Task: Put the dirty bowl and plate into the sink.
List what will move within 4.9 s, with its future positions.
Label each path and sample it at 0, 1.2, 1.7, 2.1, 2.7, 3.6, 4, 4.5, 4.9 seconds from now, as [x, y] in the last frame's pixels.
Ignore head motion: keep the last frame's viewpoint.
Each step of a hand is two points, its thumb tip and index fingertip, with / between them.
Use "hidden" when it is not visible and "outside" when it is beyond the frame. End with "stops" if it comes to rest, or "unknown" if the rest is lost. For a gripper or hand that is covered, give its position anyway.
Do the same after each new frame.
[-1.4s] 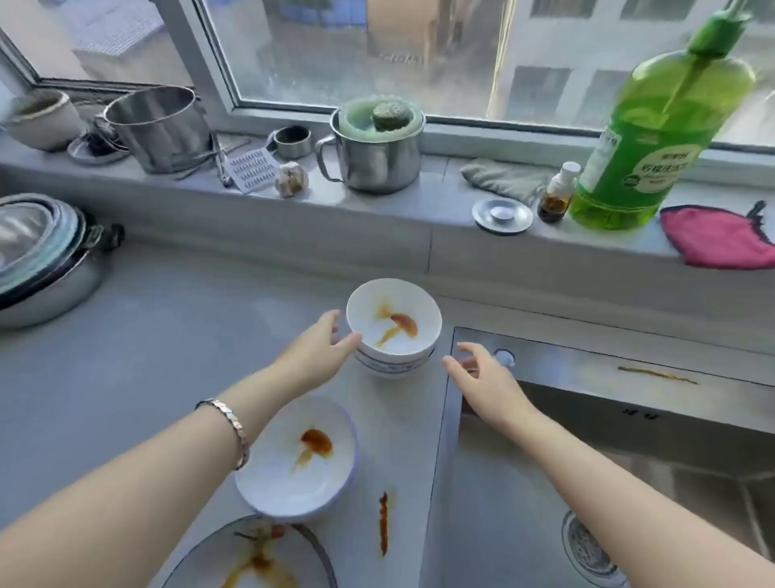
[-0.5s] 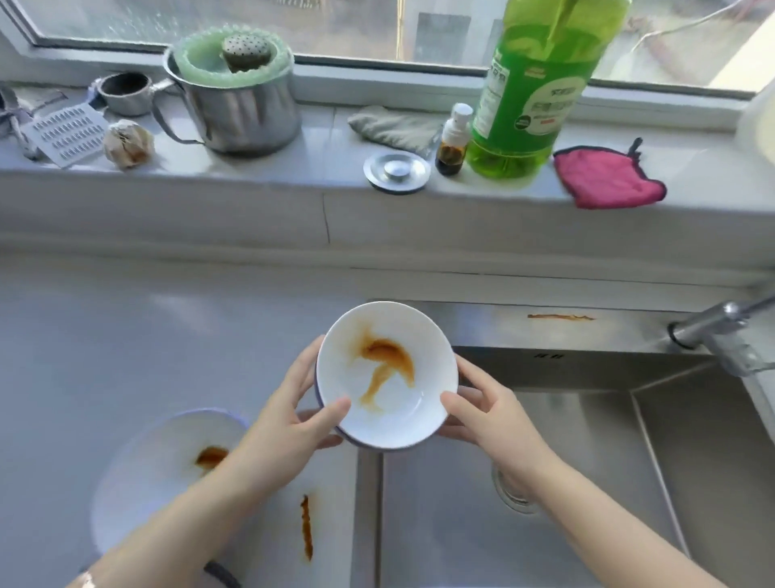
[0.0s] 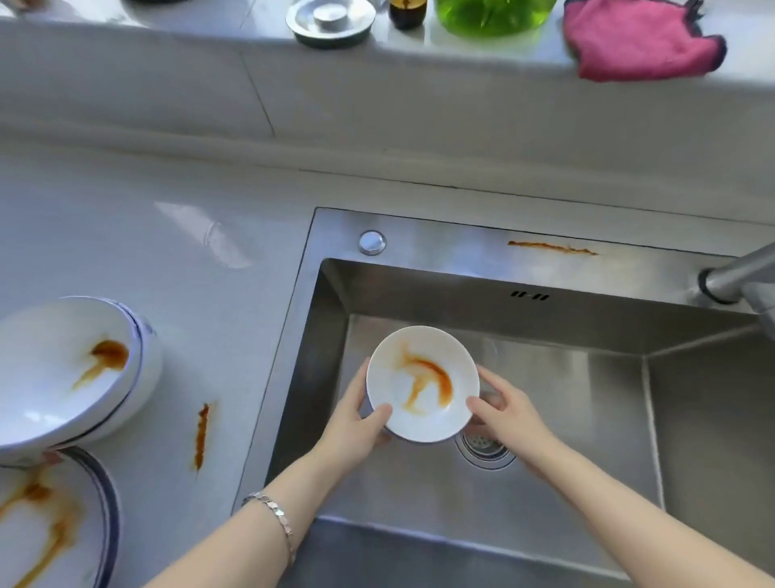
white bowl: [423, 383] [400, 348] stops
blue-rimmed white bowl: [63, 370] [63, 370] [60, 375] [244, 409] [521, 400] [495, 364] stops
floral plate: [42, 521] [42, 521] [42, 521] [42, 521] [42, 521] [42, 521] [42, 521] [26, 559] outside
left hand: [391, 405]/[385, 353] [9, 359]/outside outside [147, 485]/[138, 371] [497, 429]/[482, 379] [377, 453]/[384, 426] outside outside outside
right hand: [466, 401]/[463, 361] [157, 387]/[196, 346] [98, 422]/[139, 351] [327, 464]/[323, 385] [565, 431]/[562, 391] [428, 460]/[419, 444] [77, 563]/[146, 494] [98, 554]/[73, 555] [126, 560]/[114, 523]

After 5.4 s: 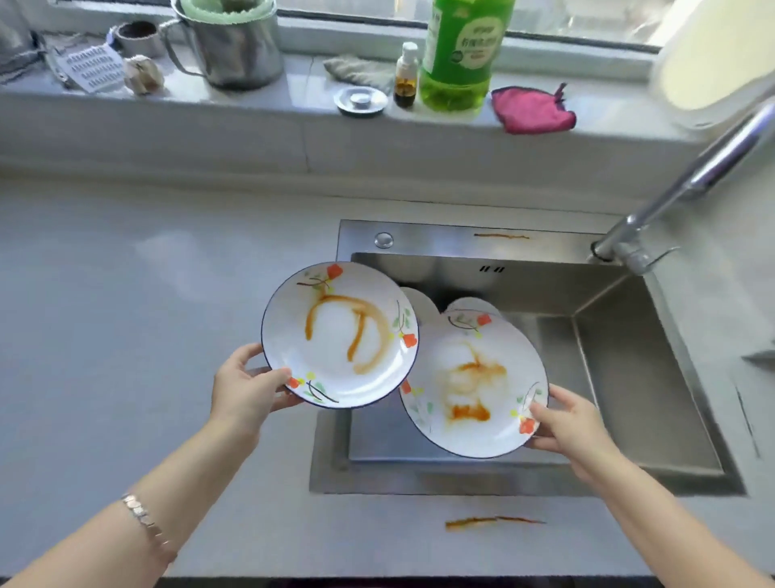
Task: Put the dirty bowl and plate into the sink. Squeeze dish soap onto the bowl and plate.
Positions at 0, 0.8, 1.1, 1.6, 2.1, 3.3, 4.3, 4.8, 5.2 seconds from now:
floral plate: [340, 335] [531, 380] [531, 386] [582, 405] [589, 402] hidden [618, 424] stops
floral plate: [473, 382] [576, 348] [556, 343] [553, 333] stops
green dish soap pump bottle: [465, 49] hidden hidden hidden hidden [473, 32] [585, 383] [671, 435] [664, 420]
left hand: [288, 377]/[280, 346] [479, 400]/[477, 372] [479, 401]/[478, 375] [526, 412]/[525, 390] [534, 413]/[520, 392] [372, 44]/[383, 51] [640, 368]/[621, 294] [735, 400]/[697, 347] [705, 366]/[674, 329]
right hand: [528, 409]/[519, 391] [598, 380]/[596, 371] [577, 377]/[573, 367] [615, 383]/[601, 374] [618, 385]/[601, 377] outside [610, 371]/[626, 278] [760, 375]/outside [683, 307]/[666, 281]

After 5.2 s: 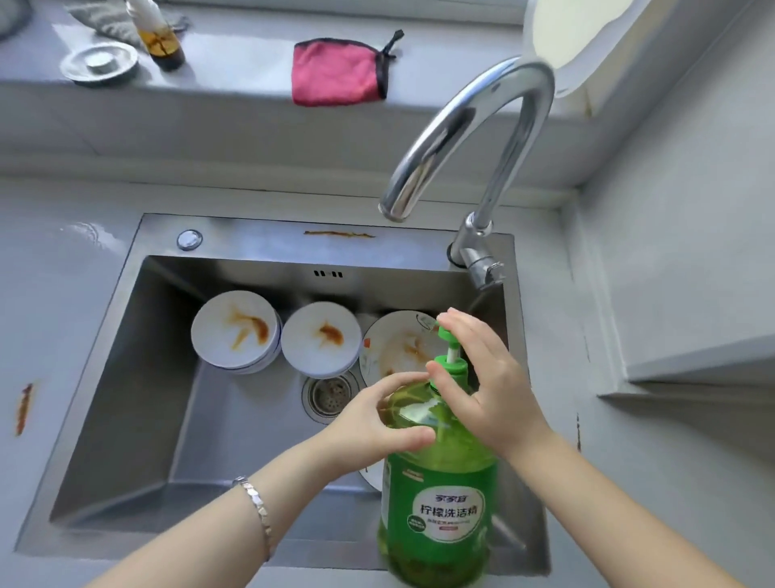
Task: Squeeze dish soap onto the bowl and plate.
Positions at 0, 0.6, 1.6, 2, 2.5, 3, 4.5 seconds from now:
green dish soap pump bottle: [438, 483] [428, 460] outside outside outside [314, 493] [187, 459]
left hand: [440, 440]/[439, 378] [450, 425]/[422, 363] [459, 566]/[434, 472] outside/[446, 521] outside/[434, 496] [332, 469]/[316, 383] [197, 416]/[201, 359]
right hand: [430, 357]/[435, 316] [438, 325]/[432, 311] [455, 416]/[444, 391] [477, 470]/[467, 454] [461, 452]/[449, 431] [332, 343]/[330, 315] [214, 312]/[214, 296]

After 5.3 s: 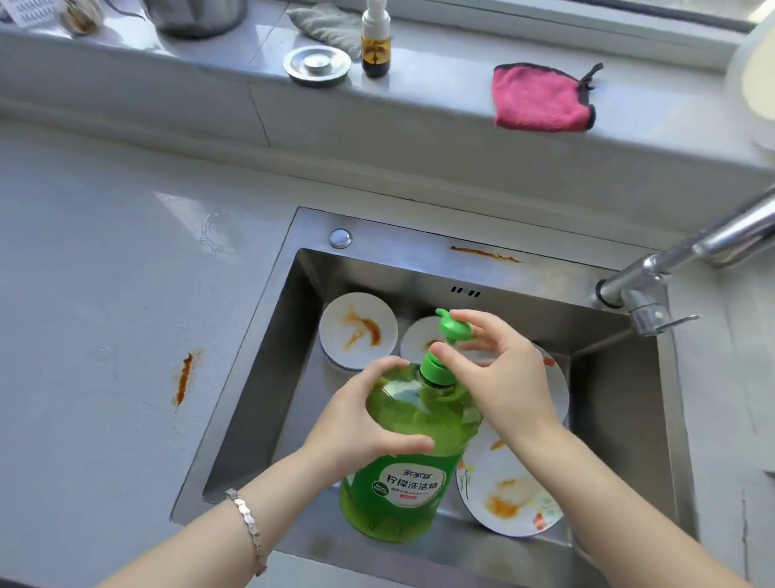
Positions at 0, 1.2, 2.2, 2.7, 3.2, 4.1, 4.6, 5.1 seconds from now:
white bowl: [358, 330] [358, 330] [354, 396] [332, 437] [312, 425] stops
blue-rimmed white bowl: [365, 359] [365, 359] [365, 359] [365, 359] [357, 344] [415, 454] [413, 451] [417, 447]
blue-rimmed white bowl: [419, 337] [419, 337] [419, 337] [419, 337] [419, 337] [419, 337] [419, 337] [441, 354]
green dish soap pump bottle: [408, 449] [541, 392] [501, 414] [476, 424] [487, 412] [546, 417] [588, 418] [605, 414]
left hand: [435, 451]/[417, 365] [352, 352]/[317, 343] [321, 408]/[315, 372] [296, 436]/[309, 410] [340, 363]/[321, 355] [373, 445]/[388, 424] [384, 433]/[376, 422] [418, 364]/[403, 349]
right hand: [430, 345]/[441, 314] [543, 392]/[559, 366] [510, 418]/[517, 388] [486, 426]/[493, 394] [499, 418]/[509, 390] [569, 420]/[588, 394] [601, 422]/[633, 397] [616, 421]/[645, 394]

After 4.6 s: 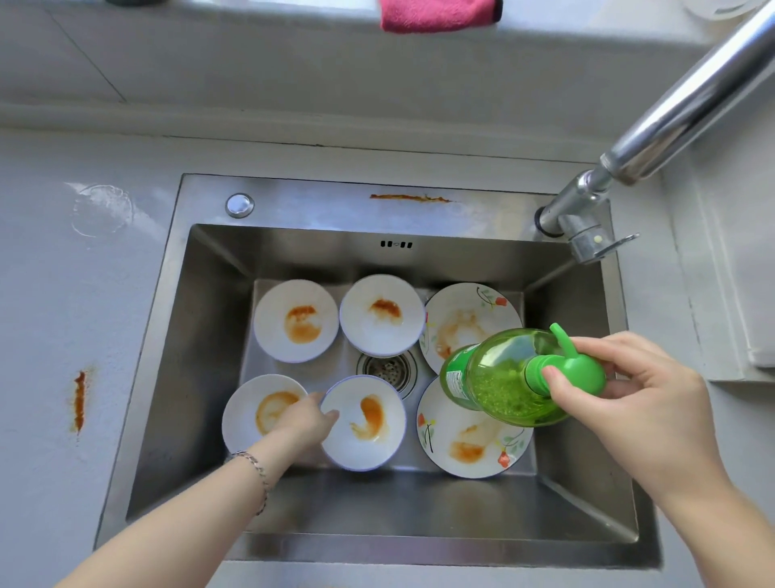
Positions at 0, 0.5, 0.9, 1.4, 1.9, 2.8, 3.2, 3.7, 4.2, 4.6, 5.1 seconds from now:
blue-rimmed white bowl: [381, 314] [385, 314] [379, 318] [294, 427] [292, 431] [287, 436] stops
green dish soap pump bottle: [509, 377] [532, 365] [512, 370] [475, 390] [450, 418] [442, 459] [460, 467] outside [466, 587] [469, 577] [416, 479]
left hand: [333, 409]/[326, 396] [357, 331]/[343, 317] [343, 339]/[333, 306] [244, 434]/[255, 394] [255, 444]/[251, 407] [398, 485]/[374, 378] [482, 514]/[438, 372] outside/[455, 470] [468, 566]/[436, 469] [473, 560]/[440, 456] [432, 446]/[419, 363]
right hand: [525, 377]/[551, 349] [546, 368]/[571, 338] [534, 373]/[556, 345] [498, 389]/[508, 362] [474, 418]/[479, 388] [459, 450]/[464, 409] [457, 449]/[471, 392] [441, 419]/[427, 387] [418, 409]/[404, 401] [419, 392]/[409, 379] [427, 304]/[423, 292]

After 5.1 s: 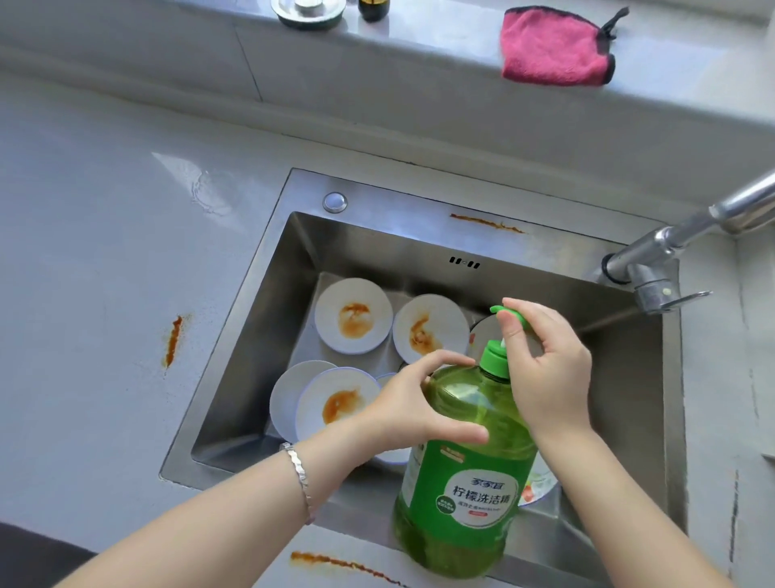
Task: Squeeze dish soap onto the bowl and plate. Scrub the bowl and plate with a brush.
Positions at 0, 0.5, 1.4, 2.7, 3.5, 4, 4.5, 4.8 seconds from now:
green dish soap pump bottle: [467, 467] [463, 463] [364, 433] [420, 264] [407, 169] [407, 169] hidden hidden
left hand: [489, 439]/[483, 365] [483, 414]/[478, 357] [363, 396]/[368, 332] [414, 299]/[384, 186] [375, 274]/[367, 284] outside unknown
right hand: [505, 313]/[499, 303] [492, 316]/[487, 305] [384, 286]/[383, 276] [428, 192]/[432, 142] [435, 181]/[446, 182] unknown

